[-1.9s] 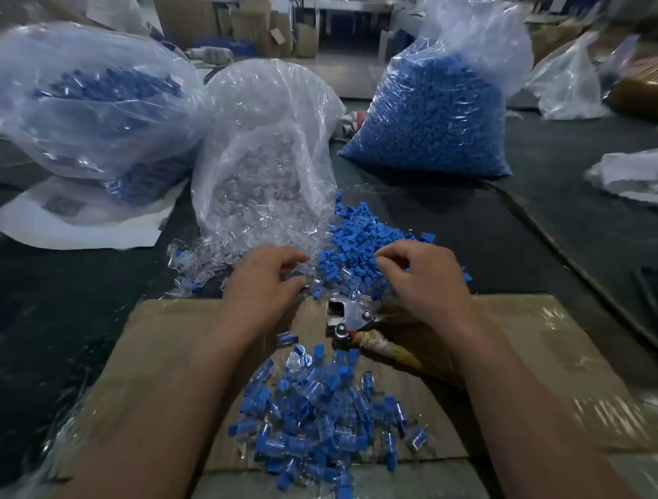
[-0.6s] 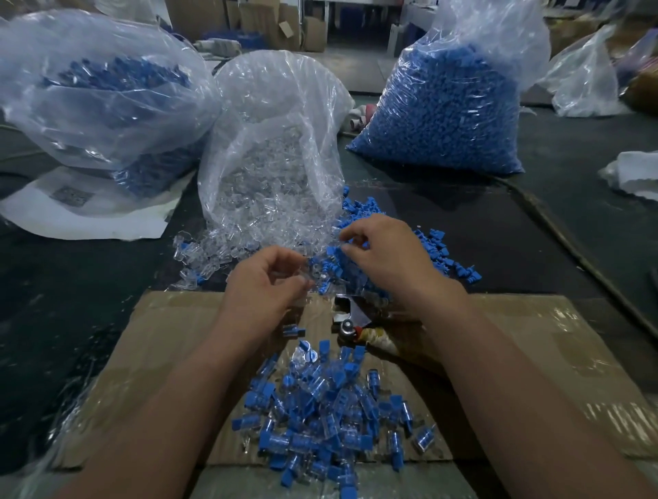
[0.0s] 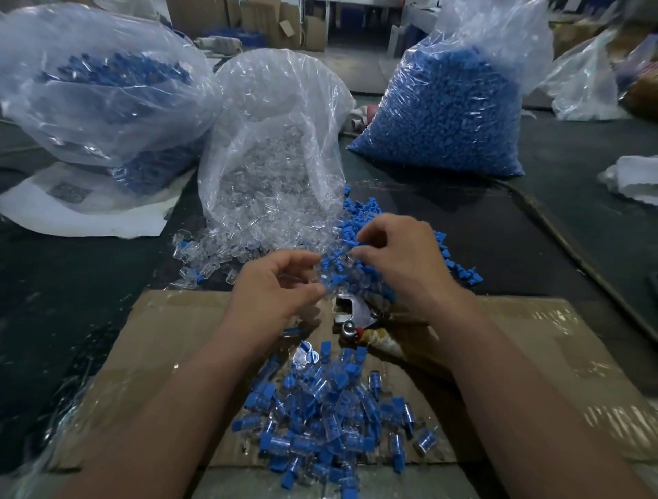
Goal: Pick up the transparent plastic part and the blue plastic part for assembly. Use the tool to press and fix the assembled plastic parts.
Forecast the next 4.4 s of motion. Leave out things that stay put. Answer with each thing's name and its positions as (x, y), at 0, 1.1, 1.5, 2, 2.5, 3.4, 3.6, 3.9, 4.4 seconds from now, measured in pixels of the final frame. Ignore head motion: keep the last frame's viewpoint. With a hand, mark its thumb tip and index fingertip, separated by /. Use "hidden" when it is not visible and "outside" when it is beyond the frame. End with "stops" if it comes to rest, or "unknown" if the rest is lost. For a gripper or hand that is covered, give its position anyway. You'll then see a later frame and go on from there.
metal pliers with taped handle: (374, 334) (374, 334) (374, 334) (374, 334) (374, 334) (374, 334) (388, 339) (389, 336) (392, 300)
clear plastic shell: (317, 276) (327, 287) (328, 278) (332, 284) (337, 283) (333, 284) (329, 280) (325, 276) (320, 271)
blue plastic insert: (351, 250) (340, 283) (337, 278) (339, 283) (344, 281) (339, 283) (335, 280) (330, 275) (326, 269)
left hand: (327, 291)/(328, 262) (344, 298)/(340, 280) (342, 288)/(338, 268) (338, 293)/(339, 283) (337, 295)/(348, 279) (337, 290)/(336, 288) (332, 286)/(330, 282) (328, 282)/(326, 277) (319, 277)/(321, 272)
right hand: (345, 248)/(353, 241) (337, 286)/(336, 282) (325, 287)/(328, 264) (331, 299)/(329, 273) (342, 289)/(344, 255) (338, 304)/(337, 268) (385, 326)/(393, 307) (395, 379)/(389, 310) (399, 320)/(404, 301)

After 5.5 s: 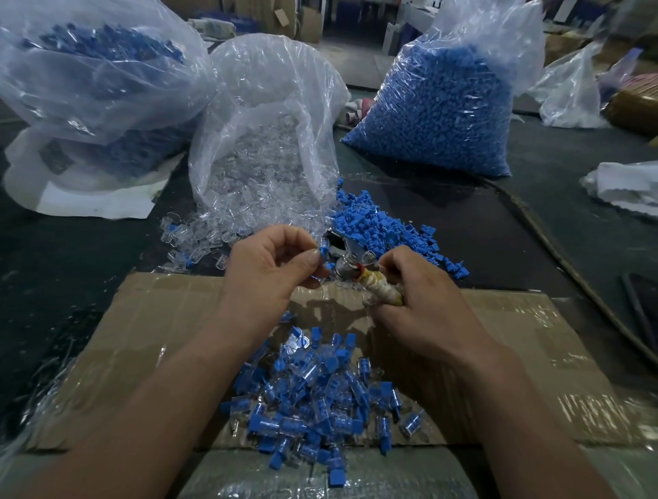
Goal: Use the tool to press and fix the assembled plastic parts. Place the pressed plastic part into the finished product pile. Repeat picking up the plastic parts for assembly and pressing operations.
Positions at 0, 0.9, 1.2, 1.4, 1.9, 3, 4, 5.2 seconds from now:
metal pliers with taped handle: (374, 278) (375, 281) (372, 280) (386, 280) (398, 282) (379, 309) (366, 309) (366, 309)
clear plastic shell: (318, 253) (319, 258) (316, 256) (316, 267) hidden hidden hidden hidden
blue plastic insert: (323, 251) (324, 257) (321, 254) (321, 265) hidden hidden hidden hidden
clear plastic shell: hidden hidden hidden hidden hidden (296, 250) (312, 257) (325, 267)
blue plastic insert: hidden hidden hidden hidden hidden hidden (323, 254) (335, 264)
left hand: (320, 255)/(323, 252) (318, 259)/(323, 260) (315, 258)/(320, 257) (322, 269)/(318, 266) (355, 352)/(358, 346) (295, 248)/(304, 240) (316, 276)/(317, 251) (328, 292)/(329, 256)
right hand: (365, 303)/(372, 279) (368, 306)/(370, 294) (364, 303)/(365, 286) (382, 297)/(384, 278) (381, 302)/(399, 274) (355, 344)/(372, 290) (318, 250)/(312, 238) (328, 270)/(327, 250)

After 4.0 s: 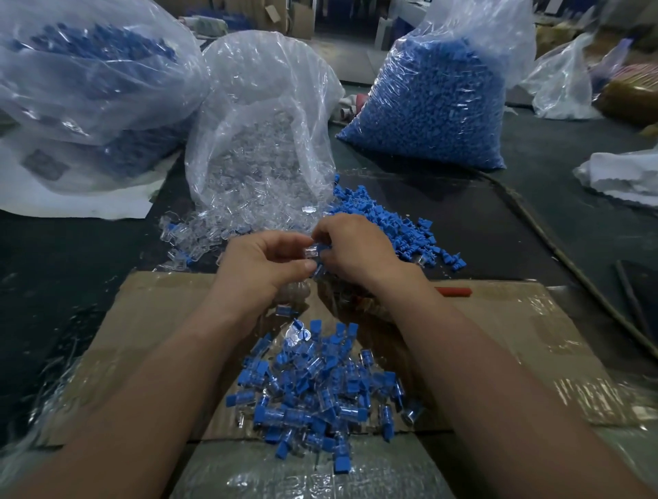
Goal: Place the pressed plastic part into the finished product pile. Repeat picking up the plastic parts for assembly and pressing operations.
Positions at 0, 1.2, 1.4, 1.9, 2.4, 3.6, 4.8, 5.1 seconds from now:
clear plastic shell: (311, 252) (322, 261) (323, 263) (328, 257) (335, 255) (328, 263) (325, 263) (311, 253)
blue plastic insert: (322, 249) (332, 257) (330, 259) (334, 256) (341, 254) (336, 268) (331, 262) (317, 251)
left hand: (315, 271)/(316, 246) (328, 286)/(329, 250) (329, 286)/(335, 247) (337, 273)/(336, 240) (339, 273)/(341, 248) (332, 275)/(329, 255) (325, 267)/(327, 264) (311, 255)/(314, 251)
right hand: (317, 245)/(310, 234) (327, 263)/(326, 244) (323, 267)/(324, 244) (326, 266)/(328, 242) (335, 264)/(339, 244) (324, 281)/(324, 246) (335, 277)/(339, 244) (382, 338)/(386, 287)

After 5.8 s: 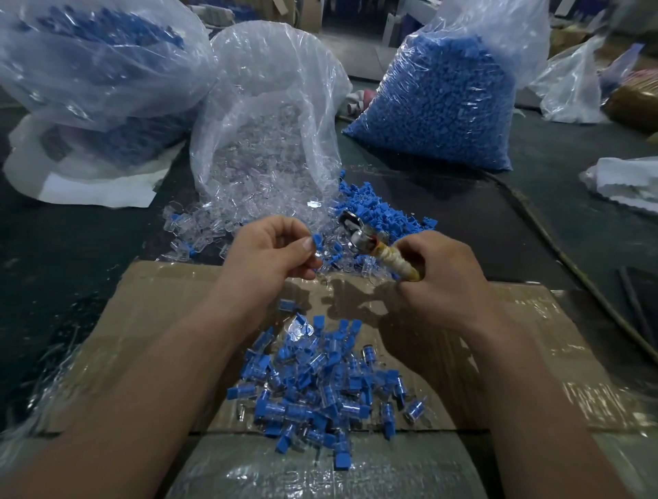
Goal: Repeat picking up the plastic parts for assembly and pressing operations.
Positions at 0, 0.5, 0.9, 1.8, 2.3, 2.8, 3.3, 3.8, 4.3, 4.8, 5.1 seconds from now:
metal pliers with taped handle: (389, 253) (372, 260) (373, 263) (377, 266) (379, 285) (377, 291) (378, 289) (379, 288) (380, 289) (380, 290) (372, 293)
clear plastic shell: (311, 243) (316, 242) (316, 239) (293, 220) (360, 295) (436, 380) stops
blue plastic insert: (318, 241) (321, 240) (321, 236) (299, 217) (360, 292) (429, 376) stops
clear plastic shell: hidden hidden hidden hidden hidden hidden hidden hidden (311, 256) (297, 233) (336, 245)
left hand: (311, 243)/(316, 241) (314, 240)/(320, 240) (314, 240)/(321, 238) (293, 226)/(299, 220) (383, 334)/(390, 331) (300, 259)/(303, 237) (314, 263)/(312, 255) (318, 264)/(314, 253) (313, 255)/(313, 247) (304, 240)/(301, 233) (326, 251)/(329, 239)
right hand: (395, 278)/(391, 263) (364, 287)/(369, 264) (364, 286)/(366, 274) (379, 294)/(364, 261) (360, 313)/(361, 260) (360, 323)/(365, 261) (360, 305)/(370, 263) (359, 297)/(370, 265) (359, 298)/(370, 266) (359, 295)/(369, 264) (346, 266)/(346, 234)

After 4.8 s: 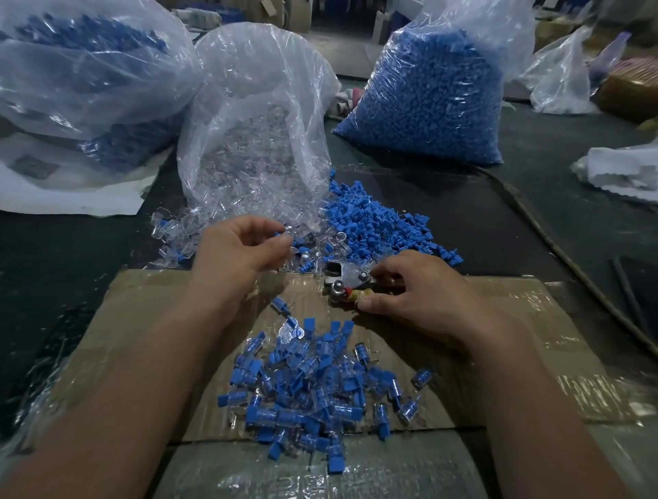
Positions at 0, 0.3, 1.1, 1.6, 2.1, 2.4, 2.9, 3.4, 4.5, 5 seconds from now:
metal pliers with taped handle: (370, 290) (358, 296) stops
clear plastic shell: (285, 236) (324, 247) (330, 256) (332, 261) (327, 252) (324, 260) (324, 260) (329, 257) (335, 256) (327, 268)
blue plastic insert: hidden hidden (337, 263) (338, 252) (341, 248) (334, 262) (330, 259) (337, 254) (343, 255) (333, 269)
left hand: (292, 243)/(290, 236) (314, 254)/(317, 240) (331, 270)/(333, 257) (334, 274)/(337, 250) (337, 273)/(336, 240) (339, 277)/(333, 253) (341, 270)/(337, 252) (347, 272)/(345, 251) (338, 264)/(336, 253) (329, 273)/(332, 266)
right hand: (350, 296)/(360, 264) (335, 268)/(335, 235) (331, 264)/(318, 243) (336, 260)/(330, 234) (342, 252)/(336, 236) (336, 262)/(333, 256) (325, 268)/(326, 251) (335, 267)/(336, 248) (335, 266)/(335, 237) (325, 280)/(323, 249)

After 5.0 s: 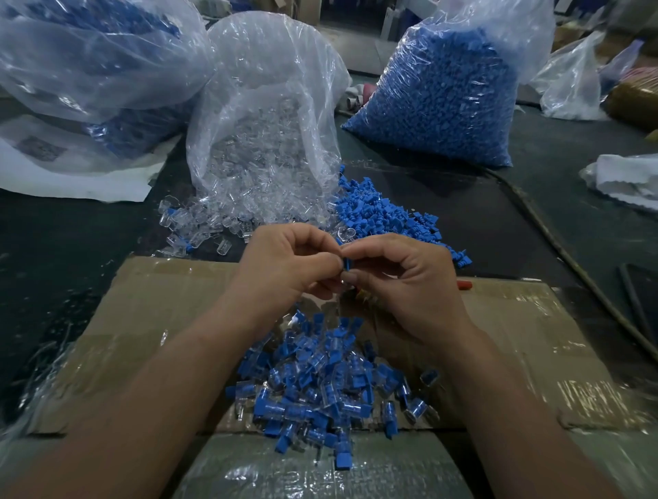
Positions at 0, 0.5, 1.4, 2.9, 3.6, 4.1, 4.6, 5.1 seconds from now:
metal pliers with taped handle: (370, 294) (370, 294) (384, 293) (371, 257) (370, 260) (375, 276) (374, 294) (378, 294)
clear plastic shell: (340, 263) (343, 258) (328, 242) (314, 233) (313, 234) (316, 226) (359, 272) hidden
blue plastic insert: (347, 264) (349, 260) (334, 241) (319, 229) (317, 232) (323, 224) (361, 280) hidden
left hand: (341, 268)/(345, 261) (345, 264)/(346, 259) (328, 246)/(327, 241) (313, 235)/(319, 231) (315, 234)/(320, 232) (318, 230)/(319, 225) (361, 279)/(357, 276) (357, 283)/(353, 291)
right hand: (338, 276)/(338, 244) (340, 273)/(340, 237) (392, 318)/(389, 268) (369, 284)/(366, 259) (366, 283)/(370, 275) (364, 304)/(359, 259) (358, 327)/(353, 269) (369, 295)/(365, 268)

